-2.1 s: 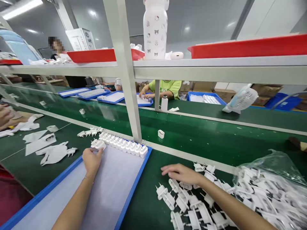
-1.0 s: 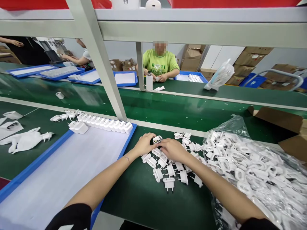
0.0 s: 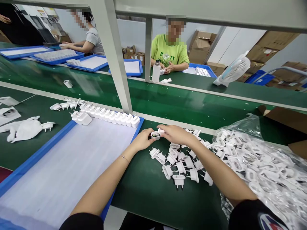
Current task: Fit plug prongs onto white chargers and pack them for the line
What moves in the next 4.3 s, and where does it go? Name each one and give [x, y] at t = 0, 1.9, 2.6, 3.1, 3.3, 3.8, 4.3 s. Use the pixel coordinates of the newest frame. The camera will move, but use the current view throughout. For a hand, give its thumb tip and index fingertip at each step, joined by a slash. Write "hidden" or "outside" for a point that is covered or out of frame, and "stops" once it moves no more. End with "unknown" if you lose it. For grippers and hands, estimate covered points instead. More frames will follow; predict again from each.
white charger body: [155, 135] hidden [146, 162] [78, 127] [81, 122] [88, 122] [93, 128]
white plug prong cap: [161, 131] hidden [140, 139] [78, 120] hidden hidden hidden

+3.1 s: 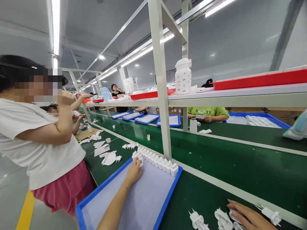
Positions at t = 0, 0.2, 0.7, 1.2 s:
white charger body: [140, 160] [141, 157] [147, 158] [152, 162]
left hand: [141, 168]/[142, 164] [141, 163]/[141, 163] [146, 166]/[146, 165] [188, 210]/[190, 214]

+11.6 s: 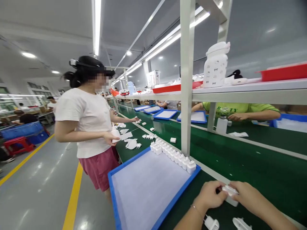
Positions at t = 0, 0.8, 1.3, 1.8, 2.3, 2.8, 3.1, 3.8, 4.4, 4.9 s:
white charger body: [231, 197] [223, 182] [220, 171] [162, 154] [178, 159] hidden hidden hidden hidden hidden
white plug prong cap: [230, 190] [222, 171] [220, 156] [163, 150] hidden hidden hidden hidden hidden hidden
white charger body: [173, 140] [173, 140] [173, 140] [173, 140] [173, 140] [219, 153] [218, 164] [217, 185] [217, 185] [220, 186]
white plug prong cap: hidden hidden hidden hidden hidden hidden hidden [228, 183] [220, 184] [221, 183]
left hand: [229, 191]/[227, 186] [220, 174]/[221, 170] [220, 186]/[216, 161] [164, 157]/[162, 153] [180, 154]/[179, 150] [215, 154]/[211, 151] [215, 166]/[220, 162] [221, 193]/[220, 188] [224, 194]/[221, 189] [219, 187]/[219, 186]
right hand: [233, 193]/[229, 190] [227, 171]/[225, 166] [235, 163]/[230, 161] [217, 211]/[217, 188] outside outside outside/[230, 213] [229, 186]/[228, 184] [222, 186]/[220, 185] [223, 191]/[219, 185]

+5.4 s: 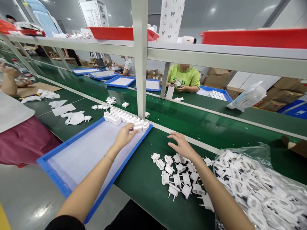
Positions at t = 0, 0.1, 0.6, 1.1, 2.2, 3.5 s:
white charger body: [138, 127] [121, 122] [131, 120] hidden hidden hidden
white plug prong cap: [141, 126] [124, 120] hidden hidden hidden hidden
white charger body: [147, 114] [147, 114] [147, 114] [157, 115] [165, 135] [165, 135]
white plug prong cap: hidden hidden hidden hidden [177, 135] [169, 135]
left hand: [138, 129]/[137, 128] [125, 123]/[124, 121] [135, 118]/[133, 115] [167, 118]/[163, 116] [167, 141]/[169, 136] [168, 137]/[168, 137]
right hand: [169, 142]/[167, 138] [173, 144]/[171, 141] [179, 147]/[176, 144] [191, 155]/[182, 149] [178, 134]/[177, 135] [169, 136]/[169, 137]

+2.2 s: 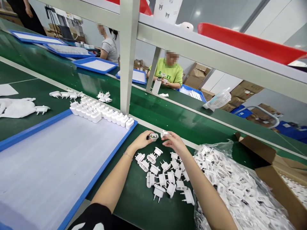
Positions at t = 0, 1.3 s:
white plug prong cap: [164, 134] [155, 134]
right hand: [166, 133]/[164, 133] [155, 135]/[155, 136]

